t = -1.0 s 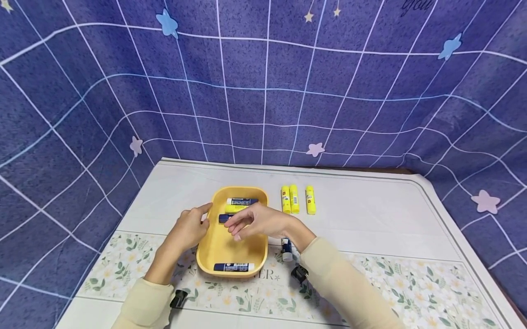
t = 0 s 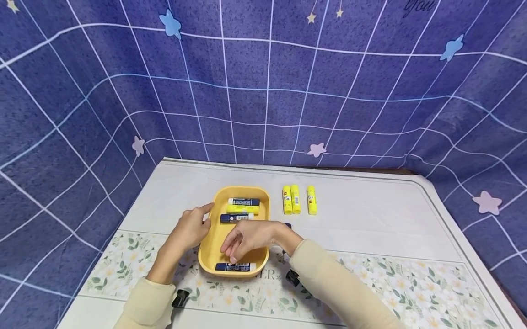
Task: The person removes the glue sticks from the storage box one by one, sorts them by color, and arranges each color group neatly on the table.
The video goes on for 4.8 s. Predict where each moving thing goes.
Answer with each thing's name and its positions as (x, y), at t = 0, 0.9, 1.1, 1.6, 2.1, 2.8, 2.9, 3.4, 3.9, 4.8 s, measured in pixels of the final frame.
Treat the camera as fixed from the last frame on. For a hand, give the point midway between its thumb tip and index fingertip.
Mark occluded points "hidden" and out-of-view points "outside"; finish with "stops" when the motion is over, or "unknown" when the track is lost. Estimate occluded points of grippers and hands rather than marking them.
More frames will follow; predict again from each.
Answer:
dark blue glue stick: (236, 267) (236, 268) (236, 268) (233, 267) (232, 252) (241, 229) (245, 227) (260, 214) (278, 211) (305, 223)
right hand: (222, 258) (224, 269) (224, 269) (221, 268) (221, 249) (231, 222) (236, 219) (253, 206) (273, 202) (302, 215)

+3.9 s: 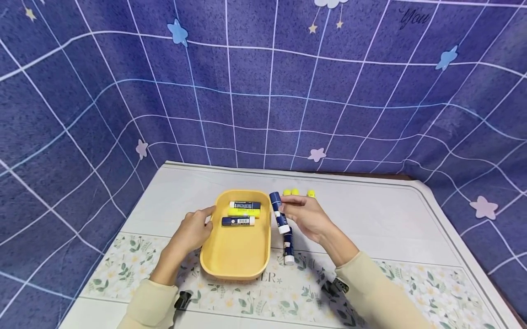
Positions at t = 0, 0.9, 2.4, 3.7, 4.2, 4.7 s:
dark blue glue stick: (279, 213) (306, 225) (303, 249) (305, 242) stops
right hand: (274, 204) (302, 218) (300, 239) (274, 192) (254, 188) (241, 194)

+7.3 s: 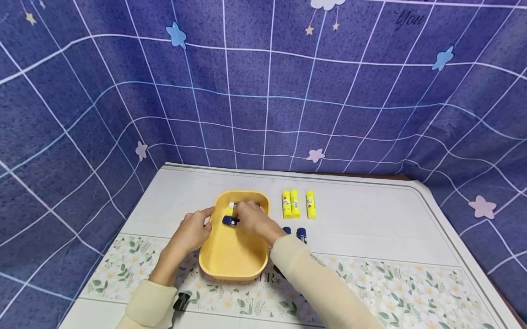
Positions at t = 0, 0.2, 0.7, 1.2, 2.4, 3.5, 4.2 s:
dark blue glue stick: (236, 222) (236, 222) (233, 220) (240, 208) (292, 208) (321, 233) (321, 245)
right hand: (232, 223) (230, 223) (226, 219) (235, 206) (289, 205) (318, 231) (316, 242)

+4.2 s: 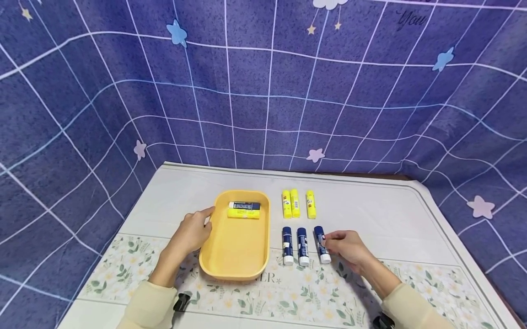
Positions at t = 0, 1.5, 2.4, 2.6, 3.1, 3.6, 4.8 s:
yellow glue stick: (243, 214) (243, 214) (243, 214) (243, 214) (243, 214) (245, 213) (240, 229)
right hand: (317, 241) (286, 195) (246, 192) (241, 195) (233, 202) (232, 207) (223, 225)

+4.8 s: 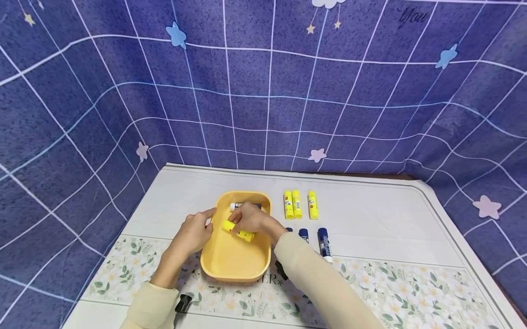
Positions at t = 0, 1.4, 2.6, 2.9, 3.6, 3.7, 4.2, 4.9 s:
yellow glue stick: (239, 231) (268, 188) (321, 185) (327, 189) (330, 199) (330, 200) (330, 204) (325, 204)
right hand: (225, 226) (260, 180) (315, 178) (320, 182) (325, 192) (325, 194) (324, 198) (331, 182)

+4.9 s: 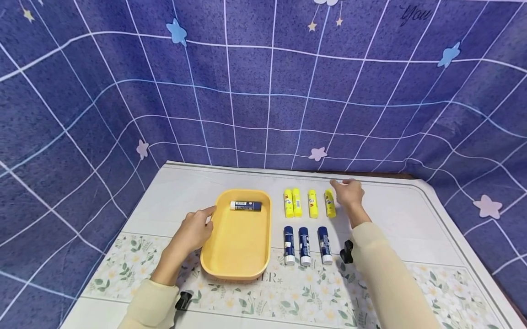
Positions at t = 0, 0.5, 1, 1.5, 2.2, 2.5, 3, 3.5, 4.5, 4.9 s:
right hand: (332, 181) (293, 164) (263, 171) (245, 185) (237, 195) (235, 198) (241, 207) (240, 212) (235, 203) (244, 196)

